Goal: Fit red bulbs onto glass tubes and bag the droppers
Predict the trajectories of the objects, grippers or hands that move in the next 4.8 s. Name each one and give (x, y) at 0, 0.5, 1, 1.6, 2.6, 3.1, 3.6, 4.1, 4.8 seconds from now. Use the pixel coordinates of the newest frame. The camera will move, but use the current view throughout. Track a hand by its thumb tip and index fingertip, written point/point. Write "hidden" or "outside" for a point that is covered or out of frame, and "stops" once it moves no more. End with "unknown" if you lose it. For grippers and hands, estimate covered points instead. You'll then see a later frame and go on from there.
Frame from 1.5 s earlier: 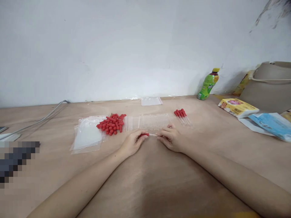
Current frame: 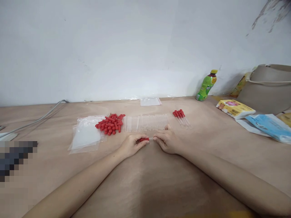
red rubber bulb: (144, 139) (144, 140) (144, 139) (179, 109) (177, 111) (177, 111) (177, 111) (177, 111) hidden
clear glass tube: (154, 139) (153, 139) (153, 139) (185, 116) hidden hidden hidden hidden hidden
clear glass tube: hidden hidden hidden hidden hidden (169, 120) (168, 121) (156, 129) (154, 136)
left hand: (148, 142)/(149, 140) (148, 142)/(150, 140) (148, 142)/(149, 139) (149, 143)/(149, 136) (148, 142)/(149, 138) (109, 117)/(114, 118) (110, 117)/(112, 118) (144, 135)/(146, 131) (147, 138)/(149, 138)
right hand: (156, 138)/(156, 142) (155, 138)/(156, 144) (154, 139)/(157, 145) (180, 114)/(184, 119) (171, 124)/(174, 127) (171, 123)/(174, 126) (170, 122)/(171, 123) (161, 132)/(157, 131) (158, 136)/(154, 137)

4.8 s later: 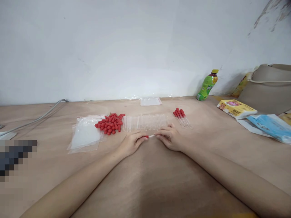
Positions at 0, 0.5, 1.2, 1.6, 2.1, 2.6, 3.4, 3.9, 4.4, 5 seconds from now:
red rubber bulb: (145, 137) (146, 137) (145, 138) (144, 140) (143, 140) (144, 139) (173, 114) (170, 114) (172, 114) (172, 114)
clear glass tube: (155, 136) (155, 137) (154, 138) (154, 139) (153, 139) (154, 139) (177, 120) (173, 119) hidden hidden
left hand: (147, 138)/(149, 138) (148, 139)/(149, 138) (147, 140)/(148, 138) (147, 142)/(148, 140) (147, 142)/(148, 140) (147, 141)/(148, 136) (148, 140)/(149, 135) (148, 140)/(149, 137) (148, 140)/(149, 138) (123, 122)/(123, 122)
right hand: (158, 136)/(154, 136) (158, 136)/(155, 137) (158, 137)/(157, 139) (156, 139)/(155, 142) (154, 139)/(156, 144) (156, 139)/(158, 142) (176, 118)/(178, 121) (169, 120)/(172, 124) unknown

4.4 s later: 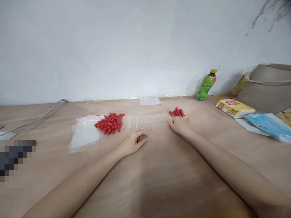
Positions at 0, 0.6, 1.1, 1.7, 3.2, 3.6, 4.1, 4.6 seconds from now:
red rubber bulb: hidden hidden (118, 122) (138, 127) (144, 136) (143, 134) (144, 136) (146, 135)
clear glass tube: hidden (156, 128) (154, 128) (154, 128) (153, 136) (152, 134) (153, 136) (155, 135)
left hand: (147, 139)/(148, 138) (122, 122)/(122, 122) (120, 118)/(121, 119) (139, 130)/(140, 128) (147, 138)/(148, 137) (147, 137)/(147, 135) (147, 139)/(148, 138) (147, 137)/(147, 130)

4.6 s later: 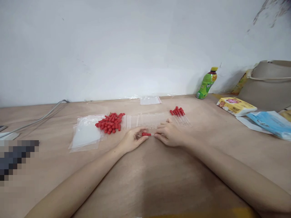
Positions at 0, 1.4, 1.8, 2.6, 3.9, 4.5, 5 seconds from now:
red rubber bulb: (146, 134) (173, 111) (173, 111) (173, 111) (173, 111) hidden hidden
red rubber bulb: hidden hidden hidden (140, 132) (145, 135) stops
clear glass tube: hidden hidden (166, 120) (168, 118) (154, 134) stops
left hand: (147, 137)/(148, 130) (147, 137)/(148, 135) (124, 118)/(118, 117) (144, 132)/(140, 132) (147, 136)/(149, 136) stops
right hand: (156, 134)/(159, 137) (169, 119)/(170, 121) (168, 118)/(168, 120) (173, 119)/(172, 114) (158, 134)/(155, 135) stops

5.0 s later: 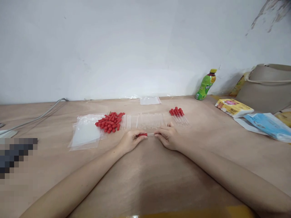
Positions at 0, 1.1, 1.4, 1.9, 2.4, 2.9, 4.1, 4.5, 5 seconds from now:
red rubber bulb: (143, 134) (143, 137) (143, 137) (174, 105) (176, 110) (176, 110) (176, 110) hidden hidden
clear glass tube: (153, 134) (153, 137) (152, 136) (179, 112) (181, 117) hidden hidden hidden hidden
red rubber bulb: hidden hidden hidden hidden hidden hidden (125, 124) (139, 129) (143, 128)
clear glass tube: hidden hidden hidden hidden hidden (164, 121) (160, 119) (156, 125) (153, 129)
left hand: (146, 136)/(148, 135) (148, 139)/(150, 138) (148, 138)/(150, 137) (146, 139)/(150, 136) (147, 140)/(151, 139) (147, 139)/(151, 138) (131, 119)/(133, 115) (144, 131)/(141, 130) (145, 131)/(145, 128)
right hand: (157, 134)/(155, 136) (153, 136)/(156, 142) (152, 135)/(154, 142) (176, 111)/(178, 117) (175, 115)/(180, 119) (168, 120)/(170, 123) (165, 122)/(162, 118) (161, 128)/(158, 126) (157, 132)/(154, 130)

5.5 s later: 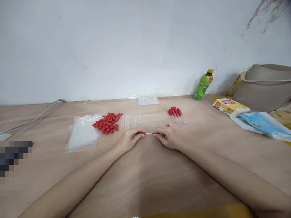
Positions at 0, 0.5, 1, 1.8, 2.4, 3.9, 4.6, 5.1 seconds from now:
red rubber bulb: (142, 133) (142, 135) (141, 135) (142, 137) (141, 136) (166, 112) stops
left hand: (144, 134)/(145, 134) (145, 137)/(146, 137) (145, 137)/(146, 135) (146, 139)/(147, 138) (145, 138)/(146, 135) (143, 136)/(144, 137) (112, 114)/(110, 114) unknown
right hand: (155, 134)/(152, 135) (155, 134)/(154, 136) (156, 134)/(155, 134) (153, 136)/(155, 140) (152, 135)/(154, 140) (163, 119)/(166, 123) (167, 119)/(170, 121) (167, 119)/(170, 121)

